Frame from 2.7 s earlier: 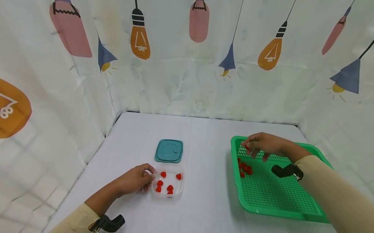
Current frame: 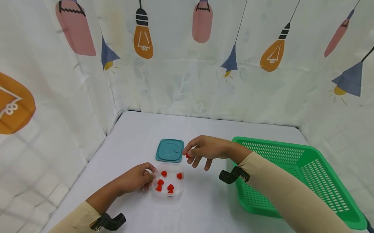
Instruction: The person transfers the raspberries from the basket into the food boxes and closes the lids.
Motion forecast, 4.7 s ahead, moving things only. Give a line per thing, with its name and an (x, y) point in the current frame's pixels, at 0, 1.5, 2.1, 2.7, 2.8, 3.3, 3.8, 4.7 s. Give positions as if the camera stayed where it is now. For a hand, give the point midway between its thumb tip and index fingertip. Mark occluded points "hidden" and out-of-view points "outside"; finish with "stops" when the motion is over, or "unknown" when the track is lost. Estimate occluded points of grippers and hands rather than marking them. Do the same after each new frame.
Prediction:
red raspberry: (188, 155) (166, 190) stops
right hand: (180, 157) (207, 152) (231, 150) (244, 157) (245, 159) (246, 165) stops

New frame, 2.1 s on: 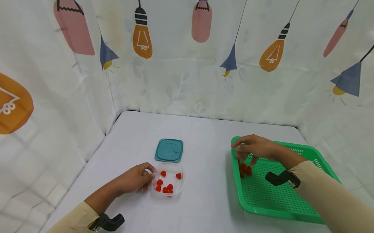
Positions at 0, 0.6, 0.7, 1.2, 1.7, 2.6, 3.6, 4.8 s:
red raspberry: (249, 169) (249, 169) (249, 169) (249, 169) (248, 169) (250, 163) (248, 148) (221, 142)
right hand: (230, 150) (243, 157) (244, 159) (245, 165) (245, 167) (246, 165) (241, 148) (213, 142)

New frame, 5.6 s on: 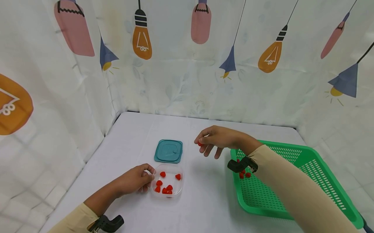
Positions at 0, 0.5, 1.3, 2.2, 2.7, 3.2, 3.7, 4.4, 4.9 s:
red raspberry: (200, 144) (188, 149) (175, 191) stops
right hand: (192, 144) (179, 150) (170, 162) (201, 152) (221, 150) (239, 153) (244, 165) (246, 173) (243, 172)

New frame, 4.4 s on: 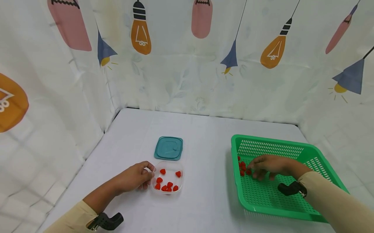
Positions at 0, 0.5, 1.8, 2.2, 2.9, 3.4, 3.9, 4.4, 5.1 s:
red raspberry: (248, 172) (248, 172) (249, 152) (247, 147) (233, 140) (218, 138) (200, 142) (187, 151) (160, 176)
right hand: (247, 171) (244, 170) (244, 152) (242, 146) (228, 140) (212, 139) (194, 142) (180, 152) (176, 159)

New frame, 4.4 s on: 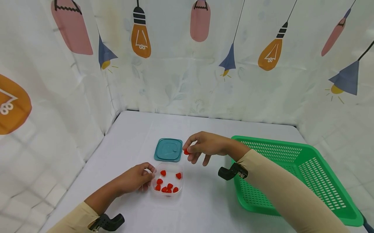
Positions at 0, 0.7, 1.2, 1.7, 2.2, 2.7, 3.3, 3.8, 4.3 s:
red raspberry: (187, 151) (161, 177) stops
right hand: (180, 153) (176, 160) (197, 154) (217, 151) (236, 153) (241, 158) (239, 164) stops

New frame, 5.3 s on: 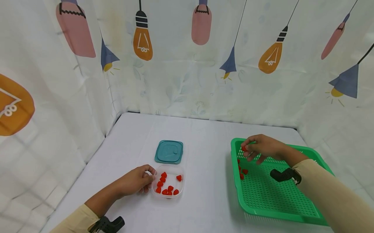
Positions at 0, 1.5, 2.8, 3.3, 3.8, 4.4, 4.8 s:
red raspberry: (244, 149) (208, 145) (174, 184) stops
right hand: (240, 148) (202, 146) (175, 161) (197, 155) (219, 153) (236, 157) (241, 162)

